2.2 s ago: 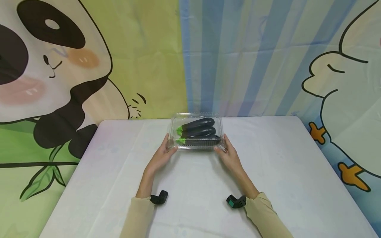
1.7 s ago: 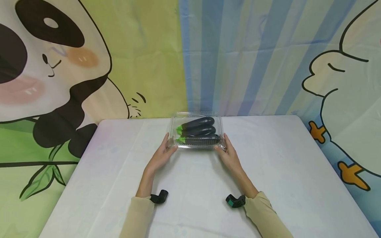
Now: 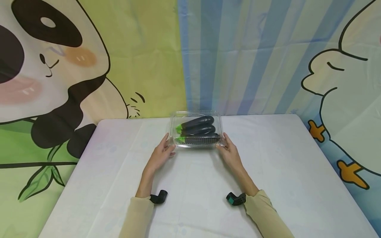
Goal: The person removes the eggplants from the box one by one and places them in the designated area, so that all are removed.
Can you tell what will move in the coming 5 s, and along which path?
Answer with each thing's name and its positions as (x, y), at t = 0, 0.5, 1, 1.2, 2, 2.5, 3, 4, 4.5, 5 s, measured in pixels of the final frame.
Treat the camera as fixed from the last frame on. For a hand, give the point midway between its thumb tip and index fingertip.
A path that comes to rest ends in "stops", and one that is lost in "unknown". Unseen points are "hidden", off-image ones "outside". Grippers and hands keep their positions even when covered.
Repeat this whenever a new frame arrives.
clear plastic clamshell box: (196, 130) (196, 130) (196, 130) (196, 130) (196, 130) (197, 129) (196, 130) (196, 130) (196, 128) (196, 121)

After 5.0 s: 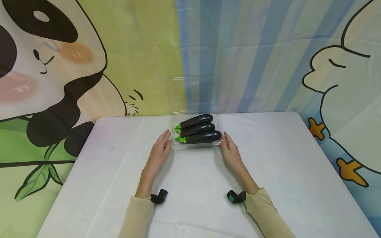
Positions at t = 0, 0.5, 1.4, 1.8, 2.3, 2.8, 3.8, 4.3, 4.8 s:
left hand: (168, 136) (169, 132) (170, 128) stops
right hand: (222, 135) (222, 135) (222, 135) (221, 135) (222, 135) (222, 135) (205, 131) (194, 136) (189, 138)

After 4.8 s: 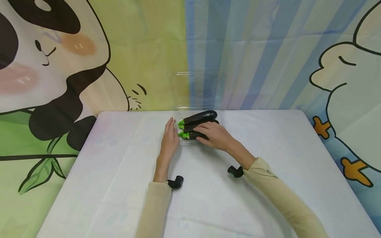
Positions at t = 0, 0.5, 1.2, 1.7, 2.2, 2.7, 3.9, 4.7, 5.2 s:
dark purple eggplant with green stem: (202, 135) (203, 135) (203, 134) (204, 134) (206, 134) (209, 132) (212, 134) (220, 126) (226, 125)
right hand: (193, 135) (193, 136) (192, 137) (192, 136) (196, 135) (197, 132) (199, 136) (211, 122) (221, 118)

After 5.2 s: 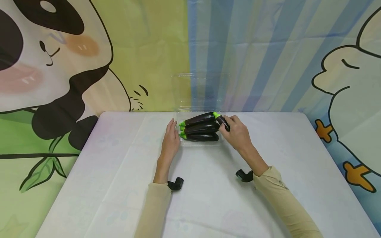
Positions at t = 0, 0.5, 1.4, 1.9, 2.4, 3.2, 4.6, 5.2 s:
dark purple eggplant with green stem: (227, 126) (234, 121) (239, 123) (239, 123) (239, 123) (237, 124) stops
right hand: (222, 120) (230, 115) (238, 118) (238, 116) (237, 117) (236, 119) (234, 121) (233, 122)

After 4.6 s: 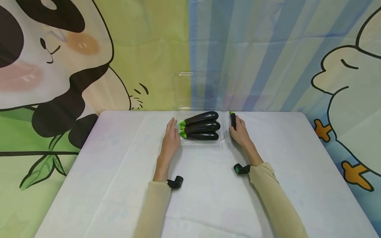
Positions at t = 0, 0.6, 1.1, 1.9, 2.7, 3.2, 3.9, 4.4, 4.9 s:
right hand: (234, 120) (233, 121) (232, 120) (232, 118) (210, 115) (197, 121) (193, 124) (190, 128) (188, 132)

